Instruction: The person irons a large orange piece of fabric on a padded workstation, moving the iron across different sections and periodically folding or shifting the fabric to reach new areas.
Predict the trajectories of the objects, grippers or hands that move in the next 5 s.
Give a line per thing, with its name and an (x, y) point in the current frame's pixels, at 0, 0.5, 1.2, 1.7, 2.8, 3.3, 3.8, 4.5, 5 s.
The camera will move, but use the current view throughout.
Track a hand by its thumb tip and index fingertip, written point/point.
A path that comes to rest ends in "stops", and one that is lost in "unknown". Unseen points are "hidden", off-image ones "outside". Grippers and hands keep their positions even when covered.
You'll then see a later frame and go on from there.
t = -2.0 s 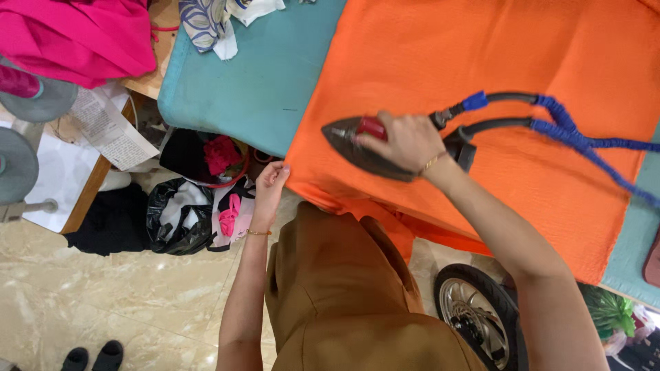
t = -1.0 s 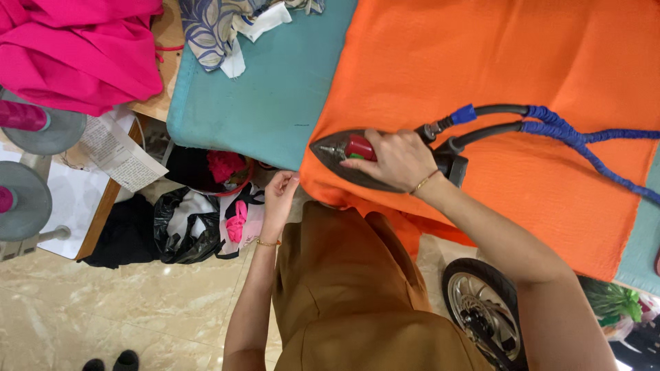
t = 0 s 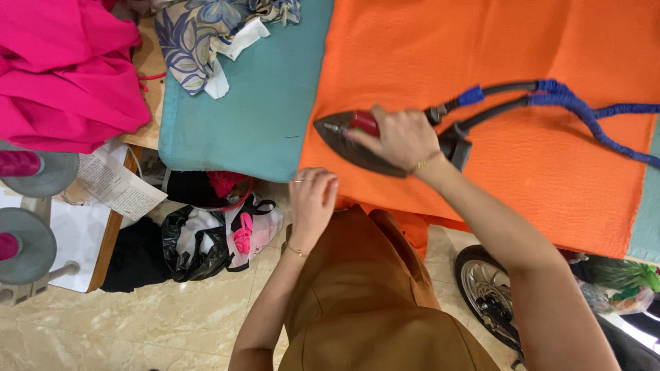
steam iron with red handle: (382, 141) (379, 102) (386, 46) (382, 46) (397, 28) outside outside (380, 44) (385, 22)
left hand: (334, 181)/(330, 177) (350, 175)/(345, 162) (355, 165)/(350, 154) (356, 158)/(350, 145) (336, 100)/(335, 91) (334, 92)/(331, 83) (338, 89)/(333, 80) (333, 88)/(331, 84) (331, 83)/(328, 81)
right hand: (350, 135)/(378, 120) (348, 86)/(379, 77) (361, 1)/(393, 8) (352, 7)/(384, 9) outside outside outside (363, 3)/(394, 16) outside

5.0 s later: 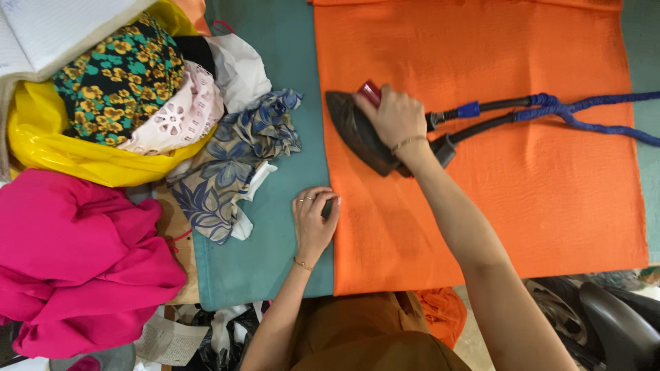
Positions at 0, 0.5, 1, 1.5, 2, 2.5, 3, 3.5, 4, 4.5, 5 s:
steam iron with red handle: (376, 131) (381, 47) (400, 36) (406, 135) (441, 257) (471, 137) (451, 36) (434, 82) (437, 208) (424, 311) (394, 255)
left hand: (339, 199)/(335, 197) (339, 195)/(333, 192) (337, 194)/(331, 191) (335, 201)/(330, 197) (334, 203)/(327, 192) (347, 201)/(332, 186) (349, 202)/(334, 186) (346, 206)/(329, 189) (342, 226)/(326, 205) (359, 311)/(341, 292) (348, 305)/(346, 309)
right hand: (355, 98)/(385, 103) outside outside (384, 103)/(407, 97) (416, 260)/(437, 244) (454, 108)/(477, 108) outside (409, 61)/(423, 48) (411, 213)/(433, 192) (395, 318)/(420, 297) (364, 246)/(389, 227)

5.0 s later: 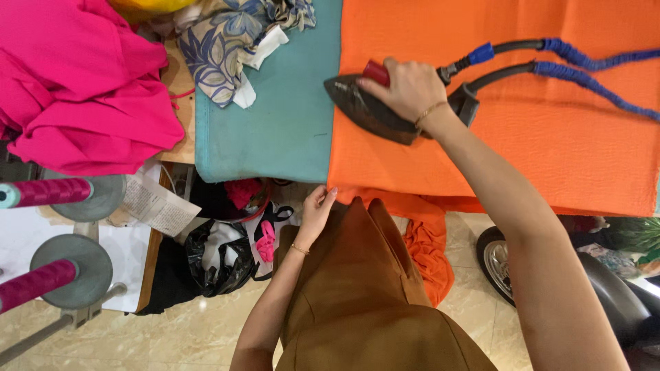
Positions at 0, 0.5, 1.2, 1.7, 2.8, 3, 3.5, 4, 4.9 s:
steam iron with red handle: (390, 106) (398, 177) (387, 64) (388, 50) (407, 7) outside outside outside (408, 108)
left hand: (335, 190)/(333, 198) (336, 193)/(338, 190) (332, 192)/(333, 190) (328, 186)/(322, 181) (389, 126)/(380, 109) (392, 118)/(382, 99) (386, 117)/(375, 99) (387, 122)/(379, 106) (339, 170)/(330, 163)
right hand: (360, 86)/(390, 77) (369, 180)/(393, 158) (360, 25)/(394, 27) (357, 15)/(390, 9) outside outside outside outside (377, 96)/(409, 86)

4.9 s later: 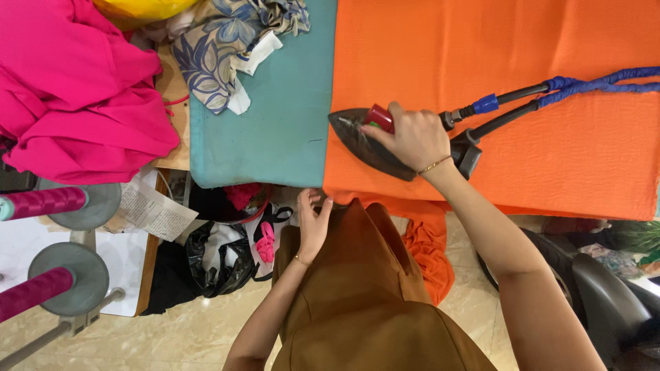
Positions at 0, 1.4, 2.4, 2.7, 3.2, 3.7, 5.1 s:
steam iron with red handle: (394, 142) (382, 155) (444, 188) (476, 141) (501, 33) (507, 15) (545, 99)
left hand: (328, 197)/(319, 189) (350, 223)/(341, 222) (376, 174)/(373, 169) (409, 164)/(406, 156) (419, 160)/(414, 151) (423, 166)/(419, 155) (435, 185)/(431, 171)
right hand: (362, 130)/(395, 119) (351, 151)/(382, 136) (413, 188)/(441, 175) (448, 131)/(473, 123) (483, 0)/outside outside (522, 74)/(551, 68)

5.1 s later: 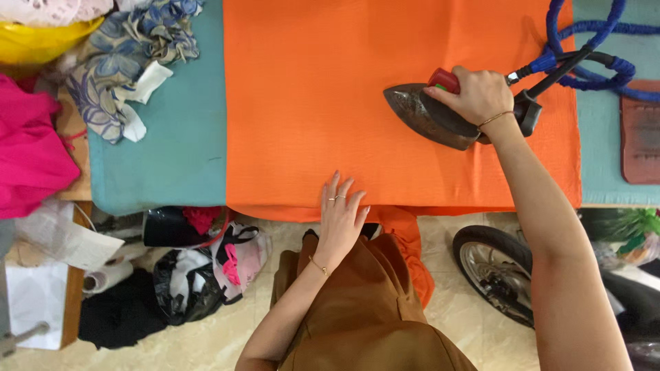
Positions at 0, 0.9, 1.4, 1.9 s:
steam iron with red handle: (454, 111) (497, 37) (496, 124) (483, 214)
left hand: (365, 207)/(359, 194) (400, 194)/(379, 165) (394, 190)/(378, 170) (391, 191)/(382, 166)
right hand: (427, 91)/(455, 81) (483, 14)/(507, 4) (467, 112)/(487, 101) (454, 215)/(482, 205)

